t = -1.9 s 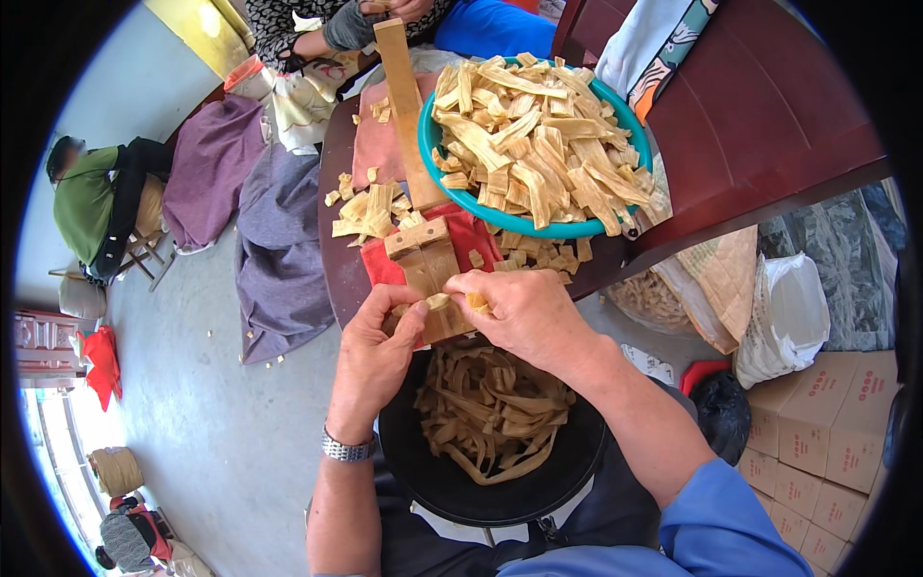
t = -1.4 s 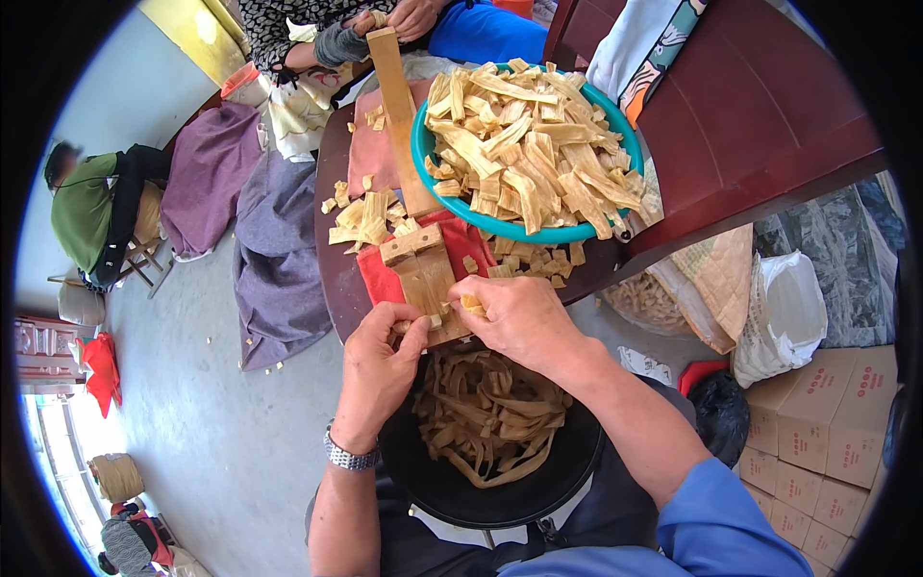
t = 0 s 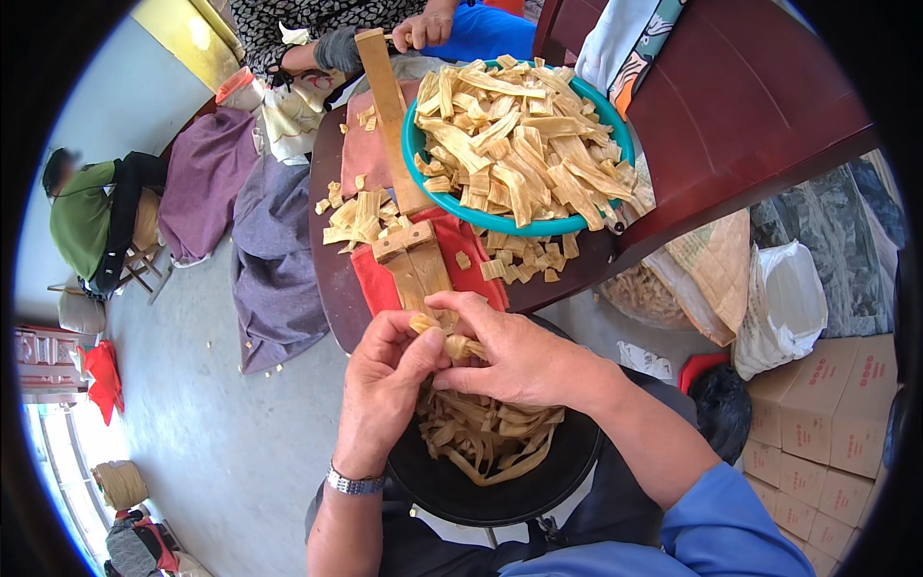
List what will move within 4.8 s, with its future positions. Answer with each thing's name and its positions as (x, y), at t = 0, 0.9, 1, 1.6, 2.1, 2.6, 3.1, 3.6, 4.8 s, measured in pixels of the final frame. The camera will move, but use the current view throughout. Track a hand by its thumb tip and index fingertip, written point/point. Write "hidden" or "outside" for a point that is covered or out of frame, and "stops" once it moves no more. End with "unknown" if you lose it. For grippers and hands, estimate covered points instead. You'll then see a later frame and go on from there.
short tofu skin strip: (444, 340) (457, 376) (448, 373) (452, 352) (435, 371) (432, 356) (396, 322) (411, 300) (423, 311)
left hand: (435, 334)/(435, 326) (449, 378)/(473, 370) (443, 372)/(467, 365) (460, 372)/(486, 350) (459, 379)/(468, 386) (454, 372)/(460, 370) (402, 343)/(396, 324) (408, 313)/(401, 297) (416, 328)/(412, 311)
right hand: (443, 380)/(438, 309) (472, 432)/(473, 399) (476, 430)/(477, 379) (467, 398)/(484, 385) (465, 415)/(483, 405) (458, 410)/(472, 398) (479, 323)/(477, 297) (459, 311)/(453, 270) (452, 312)/(459, 306)

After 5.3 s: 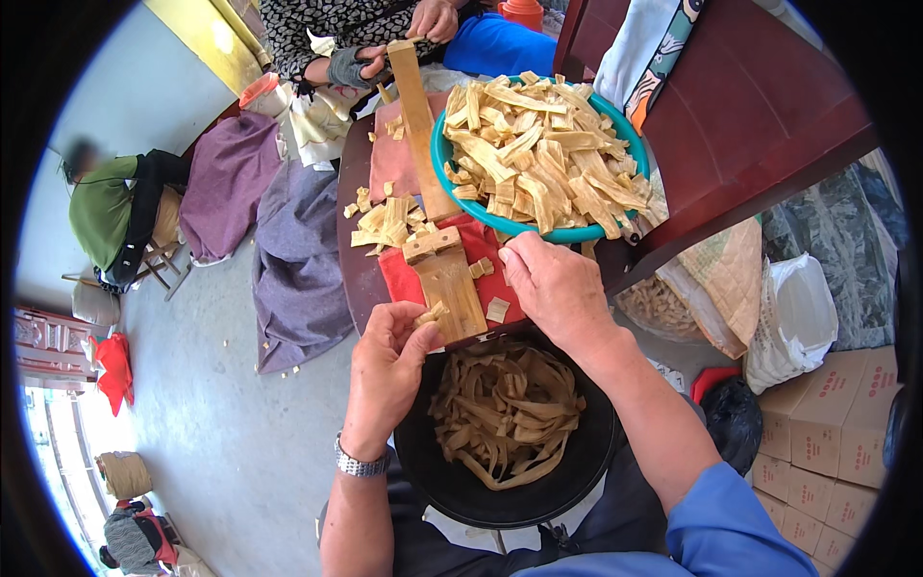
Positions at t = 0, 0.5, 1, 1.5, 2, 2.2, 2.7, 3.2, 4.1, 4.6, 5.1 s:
short tofu skin strip: (430, 314) (466, 372) (478, 441) (490, 508) (501, 567) (496, 480) hidden hidden hidden hidden hidden
long tofu skin strip: hidden hidden hidden hidden hidden hidden hidden hidden (367, 553) (484, 423) (477, 463)
left hand: (431, 326)/(426, 309) (468, 383)/(469, 358) (504, 465)/(513, 448) (514, 503)/(513, 493) (509, 575)/(508, 574) (496, 499)/(482, 493) (490, 415)/(486, 404) (522, 437)/(516, 428) unknown
right hand: (503, 266)/(512, 260) (479, 371)/(500, 363) (513, 465)/(518, 450) (517, 496)/(534, 492) (524, 572)/(551, 553) (526, 511)/(549, 490) (546, 400)/(563, 389) (566, 395)/(576, 379) (486, 423)/(498, 409) (532, 408)/(528, 398) (534, 481)/(514, 464)

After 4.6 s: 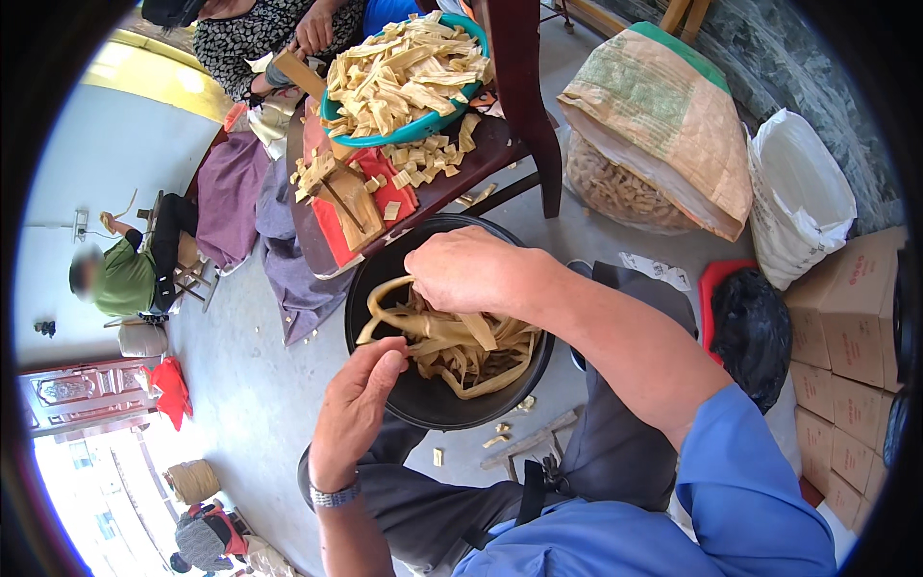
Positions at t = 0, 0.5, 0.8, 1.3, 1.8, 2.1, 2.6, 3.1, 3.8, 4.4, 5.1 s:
long tofu skin strip: (381, 306) (383, 346) (374, 345) (416, 446) (398, 421) (387, 424) (366, 446) (355, 438) (336, 377) (344, 380) (365, 383)
left hand: (392, 357)/(401, 345) (367, 343)/(392, 312) (321, 347)/(340, 322) (417, 413)/(442, 398) (389, 449)/(406, 453) (373, 443)/(393, 447) (357, 453)/(381, 466) (334, 448)/(356, 453) (321, 401)/(331, 389) (332, 394)/(351, 373) (351, 384)/(346, 372)
right hand: (433, 291)/(437, 285) (445, 364)/(429, 350) (413, 359)/(402, 328) (384, 413)/(360, 361) (426, 411)/(424, 407) (419, 416)/(417, 408) (394, 439)/(400, 418) (366, 447)/(399, 427) (336, 388)/(315, 389) (350, 401)/(330, 366) (385, 404)/(392, 371)

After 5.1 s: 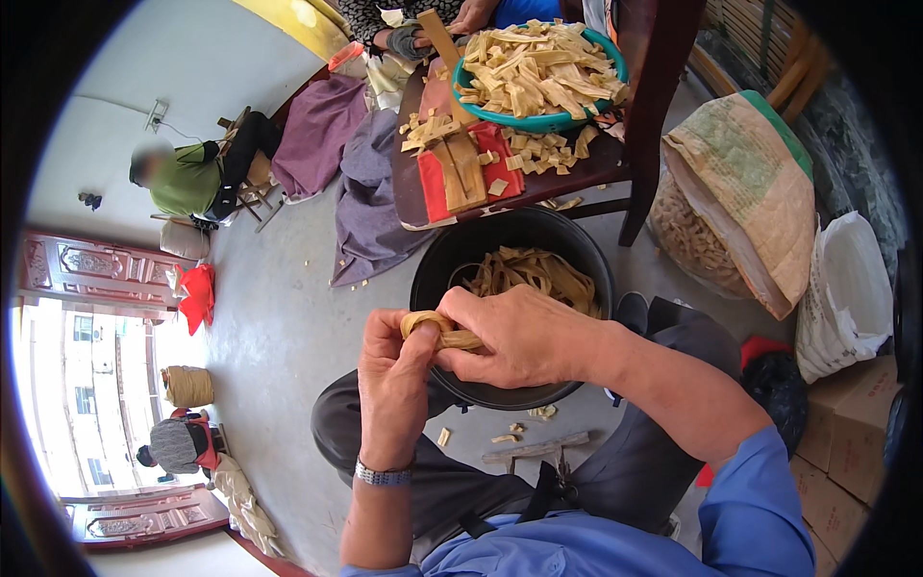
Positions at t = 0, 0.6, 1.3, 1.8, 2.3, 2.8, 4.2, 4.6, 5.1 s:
long tofu skin strip: (437, 329) (440, 365) (436, 410) (423, 422) (390, 335) (454, 239) (415, 242) (456, 255) (505, 319)
left hand: (423, 325)/(420, 314) (457, 390)/(438, 373) (446, 412)/(474, 418) (426, 438)/(407, 441) (324, 354)/(342, 356) (447, 286)/(462, 271) (407, 257)/(412, 241) (449, 289)/(440, 258) (467, 348)/(455, 348)
right hand: (452, 353)/(466, 327) (448, 381)/(471, 390) (453, 421)/(461, 405) (447, 430)/(473, 402) (436, 345)/(471, 345) (459, 241)/(438, 237) (426, 256)/(432, 251) (453, 252)/(460, 257) (500, 319)/(511, 315)

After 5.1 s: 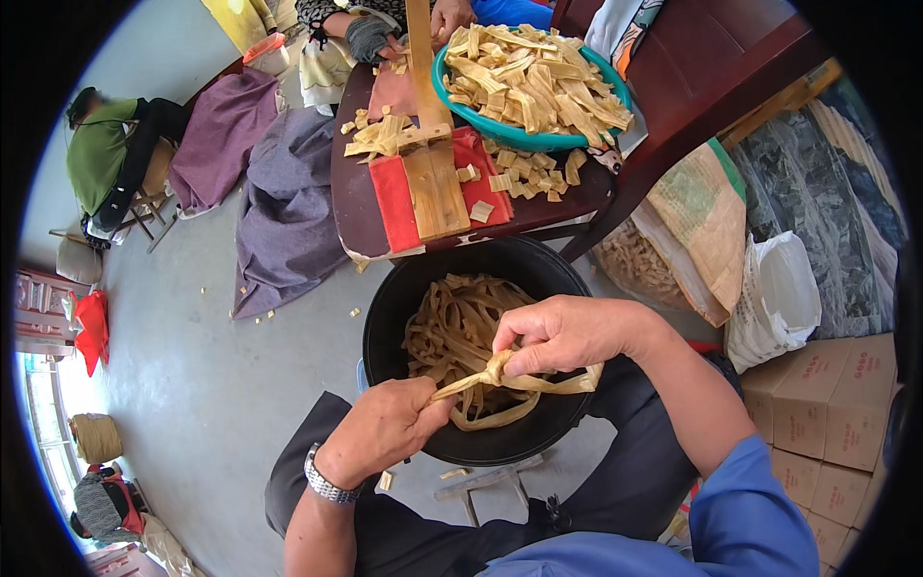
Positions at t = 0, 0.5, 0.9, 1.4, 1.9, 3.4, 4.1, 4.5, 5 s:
long tofu skin strip: (499, 372) (466, 374) (473, 418) (474, 388) (476, 386) (447, 183) (504, 282) (444, 188) (453, 215)
left hand: (455, 410)/(435, 410) (471, 399)/(465, 360) (474, 408)/(473, 397) (470, 409)/(451, 413) (474, 401)/(465, 403) (409, 180)/(406, 184) (449, 222)/(440, 215) (406, 187)/(399, 186) (413, 221)/(407, 218)
right hand: (505, 377)/(504, 366) (468, 376)/(484, 364) (470, 405)/(498, 400) (499, 392)/(538, 385) (477, 416)/(468, 375) (468, 186)/(478, 179) (464, 237)/(463, 218) (479, 201)/(467, 180) (491, 221)/(483, 213)

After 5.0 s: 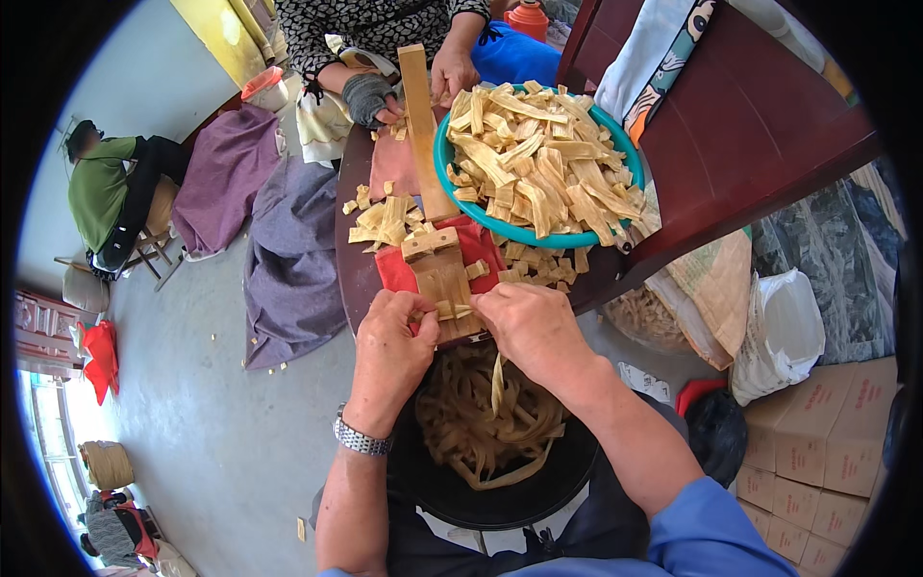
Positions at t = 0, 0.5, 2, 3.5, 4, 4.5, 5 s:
long tofu skin strip: (464, 309) (469, 387) (462, 454) (467, 455) (458, 464) (421, 442) (425, 441)
left hand: (425, 314)/(420, 310) (427, 361)/(461, 400) (493, 470)/(494, 481) (486, 476)/(489, 476) (438, 462)/(448, 434) (409, 461)/(422, 442) (407, 446)/(407, 442)
right hand: (501, 315)/(494, 307) (482, 387)/(474, 374) (450, 443)/(452, 429) (463, 439)/(474, 439) (455, 439)/(463, 473) (430, 449)/(425, 429) (435, 445)/(444, 460)

